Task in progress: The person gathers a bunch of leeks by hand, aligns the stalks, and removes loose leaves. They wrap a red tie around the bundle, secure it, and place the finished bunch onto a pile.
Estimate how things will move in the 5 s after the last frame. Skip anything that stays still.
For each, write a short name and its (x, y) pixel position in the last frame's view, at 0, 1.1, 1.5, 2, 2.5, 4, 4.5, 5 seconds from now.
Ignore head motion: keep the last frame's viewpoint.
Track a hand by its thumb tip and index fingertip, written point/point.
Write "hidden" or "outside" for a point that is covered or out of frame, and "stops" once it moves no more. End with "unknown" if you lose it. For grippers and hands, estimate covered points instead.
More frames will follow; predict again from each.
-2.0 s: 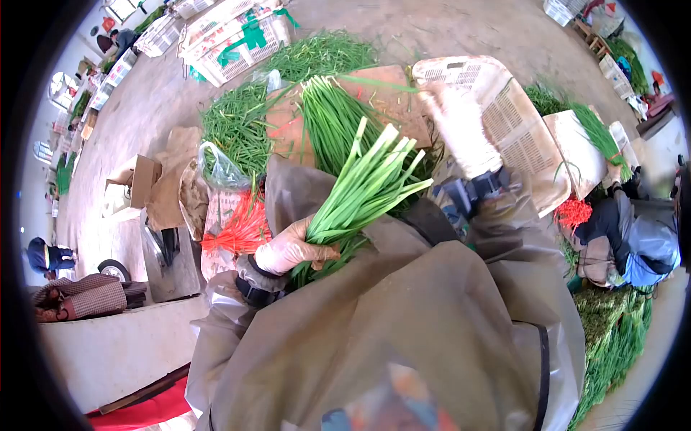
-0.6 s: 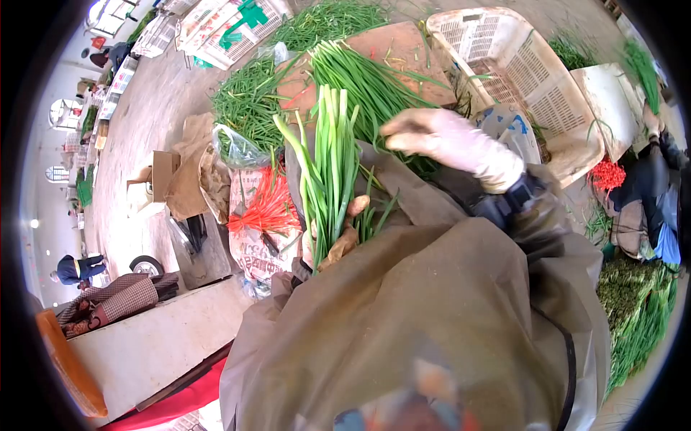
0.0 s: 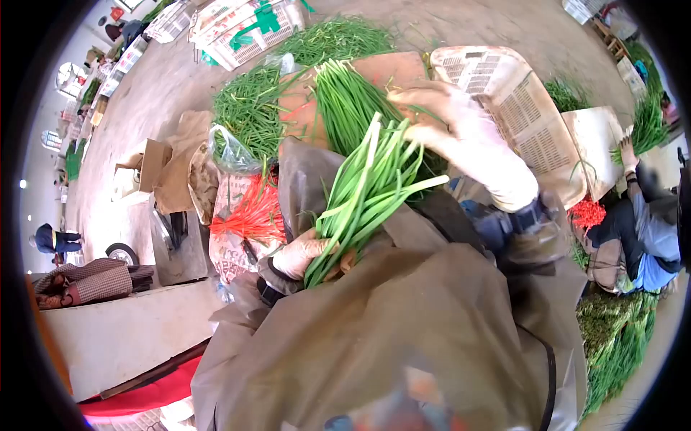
bunch of green leeks: (362, 196) (400, 181) (458, 78) (392, 192) (352, 156) (341, 117) (355, 98) (345, 97)
left hand: (331, 241)/(354, 235) (377, 218)/(379, 176) (288, 123)/(265, 67) (408, 147)/(425, 134) (324, 82)/(336, 71) (313, 88)/(329, 85) (321, 79)/(327, 77) (353, 104)/(322, 104)
right hand: (414, 132)/(406, 111) (435, 74)/(418, 70) (437, 29)/(426, 23) (355, 97)/(359, 46) (362, 92)/(366, 81) (328, 143)/(354, 62) (364, 115)/(369, 84) (353, 85)/(363, 69)

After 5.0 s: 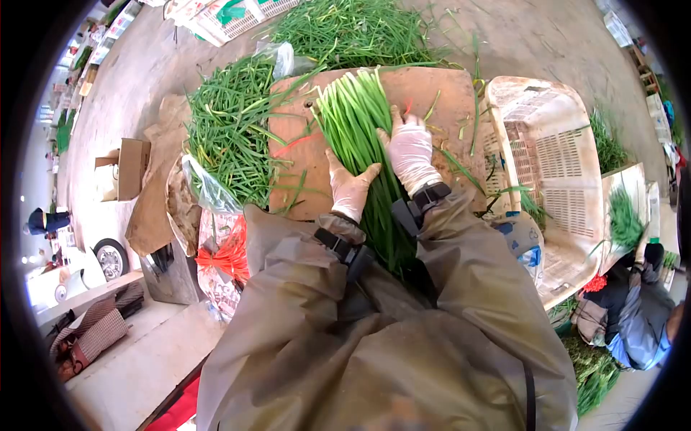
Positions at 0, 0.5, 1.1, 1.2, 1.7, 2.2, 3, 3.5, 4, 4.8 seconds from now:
bunch of green leeks: (365, 145) (357, 153) (349, 168) (350, 165) (352, 164) (353, 173) (374, 169) (367, 166) (362, 169) (361, 171)
red tie: (302, 137) (302, 137) (400, 117) (401, 115) (291, 162) (353, 130) (388, 122) (382, 122) (376, 113) (374, 111)
left hand: (375, 163)/(330, 147) (357, 164)/(339, 140) (310, 135)/(309, 127) (309, 134)/(307, 131) (279, 156)/(272, 156) (344, 129)/(347, 120) (380, 120)/(382, 116) (376, 117)/(378, 110) (366, 112)/(367, 104) (366, 110)/(363, 104)
right hand: (378, 127)/(396, 101) (340, 162)/(381, 110) (344, 161)/(383, 111) (343, 161)/(383, 111) (345, 160)/(385, 111) (345, 161)/(385, 112) (396, 112)/(400, 115) (382, 113)/(392, 109) (374, 114)/(379, 106) (373, 112)/(380, 104)

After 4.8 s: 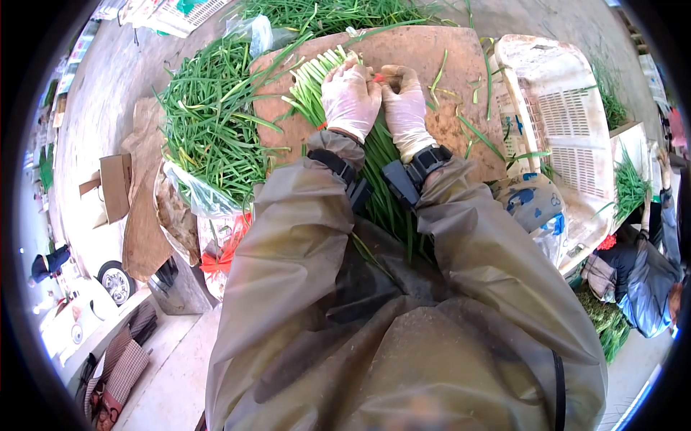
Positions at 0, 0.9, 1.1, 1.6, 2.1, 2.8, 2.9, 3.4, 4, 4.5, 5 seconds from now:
bunch of green leeks: (374, 149) (376, 151) (381, 146) (389, 148) (531, 288) (531, 207) (537, 230) (388, 180) (373, 169) (400, 176) (372, 148)
red tie: (378, 78) (362, 86) (352, 95) (362, 88) (395, 156) (372, 181) (351, 175) (461, 160) (448, 132) (448, 134) (455, 142)
left hand: (372, 78)/(368, 71) (371, 102)/(352, 73) (397, 152)/(395, 109) (374, 138)/(353, 124) (487, 253)/(531, 218) (455, 161)/(492, 153) (467, 183)/(488, 165) (369, 186)/(354, 150) (299, 176)/(283, 136) (421, 178)/(422, 140) (445, 143)/(439, 83)
right hand: (379, 79)/(386, 70) (383, 57)/(380, 62) (373, 53)/(369, 59) (399, 141)/(403, 121) (548, 287)/(540, 184) (477, 151)/(471, 111) (481, 160)/(477, 93) (351, 241)/(346, 227) (480, 128)/(467, 154) (480, 149)/(483, 140) (474, 141)/(466, 152)

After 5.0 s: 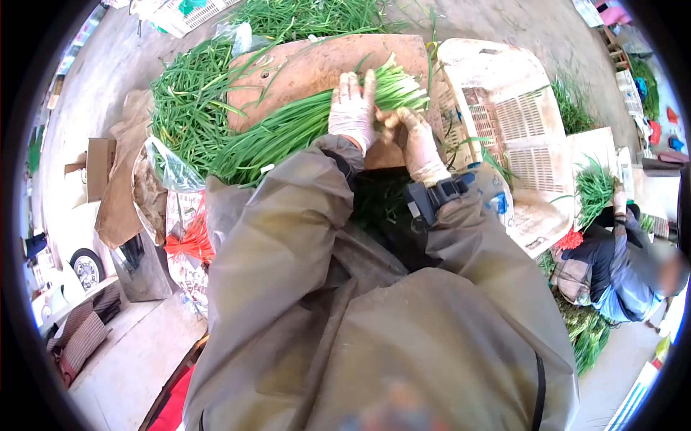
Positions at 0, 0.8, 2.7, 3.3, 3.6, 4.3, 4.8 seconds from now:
bunch of green leeks: (313, 124) (325, 89) (399, 110) (360, 225) (403, 202) (509, 266) (444, 263)
red tie: (379, 112) (340, 79) (381, 255) (382, 311) (390, 266) (443, 346) (394, 331)
left hand: (379, 123)/(369, 69) (397, 84)/(362, 43) (376, 195)/(369, 92) (300, 242)/(329, 204) (361, 243)/(362, 204) (477, 272)/(499, 230) (397, 262)/(433, 222)
right hand: (397, 111)/(389, 120) (421, 145)/(421, 134) (433, 144)/(408, 96) (468, 266)/(462, 201) (409, 270)/(406, 219) (466, 357)/(498, 281) (571, 340)/(568, 322)

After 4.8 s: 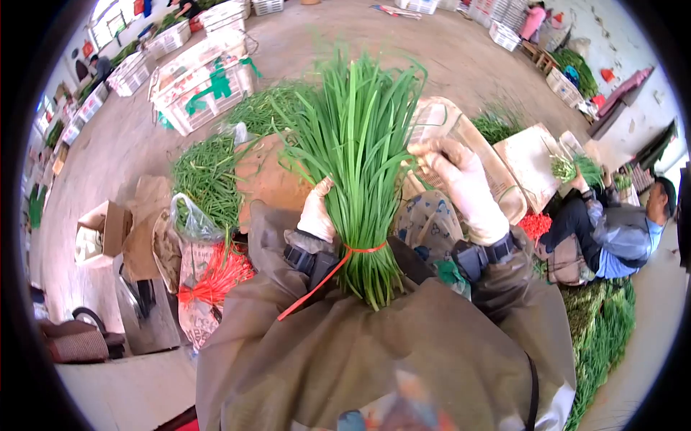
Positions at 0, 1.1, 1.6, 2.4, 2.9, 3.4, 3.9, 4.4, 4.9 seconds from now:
bunch of green leeks: (362, 183) (328, 200) (366, 165) (369, 178) (360, 180) (358, 183) (371, 188) (357, 182) (350, 195)
red tie: (354, 250) (337, 263) (382, 254) (383, 269) (374, 271) (375, 269) (384, 268) (375, 266) (376, 265)
left hand: (331, 175)/(350, 167) (300, 195)/(313, 188) (363, 187)/(356, 168) (346, 189)/(363, 188) (340, 192)/(354, 188) (341, 188)/(351, 187) (361, 202)/(366, 190) (328, 189)/(346, 185) (331, 190)/(347, 188)
right hand: (427, 155)/(415, 149) (397, 174)/(391, 181) (389, 176)/(383, 162) (506, 130)/(491, 119) (392, 136)/(398, 137) (473, 98)/(474, 93) (348, 135)/(343, 130) (389, 204)/(394, 182) (386, 150)/(380, 142)

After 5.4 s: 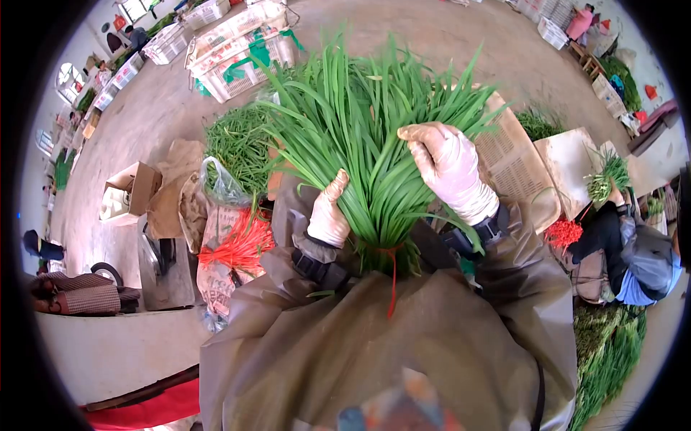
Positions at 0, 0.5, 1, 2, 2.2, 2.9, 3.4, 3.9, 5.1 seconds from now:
bunch of green leeks: (375, 172) (376, 168) (375, 172) (375, 171) (376, 172) (375, 174) (375, 171) (391, 172) hidden
red tie: (391, 252) (393, 251) (393, 249) (393, 248) (393, 247) (395, 249) (397, 251) (403, 265) hidden
left hand: (339, 170)/(357, 165) (346, 168)/(362, 165) (342, 167)/(356, 165) (343, 169)/(355, 165) (344, 169)/(356, 167) (347, 172)/(357, 166) (344, 176)/(356, 171) (364, 190)/(374, 179) unknown
right hand: (409, 144)/(405, 133) (391, 120)/(399, 99) (406, 141)/(416, 129) (414, 127)/(410, 112) (407, 128)/(405, 119) (393, 130)/(398, 127) (453, 111)/(437, 106) (449, 82)/(439, 72) (592, 91)/(588, 88)

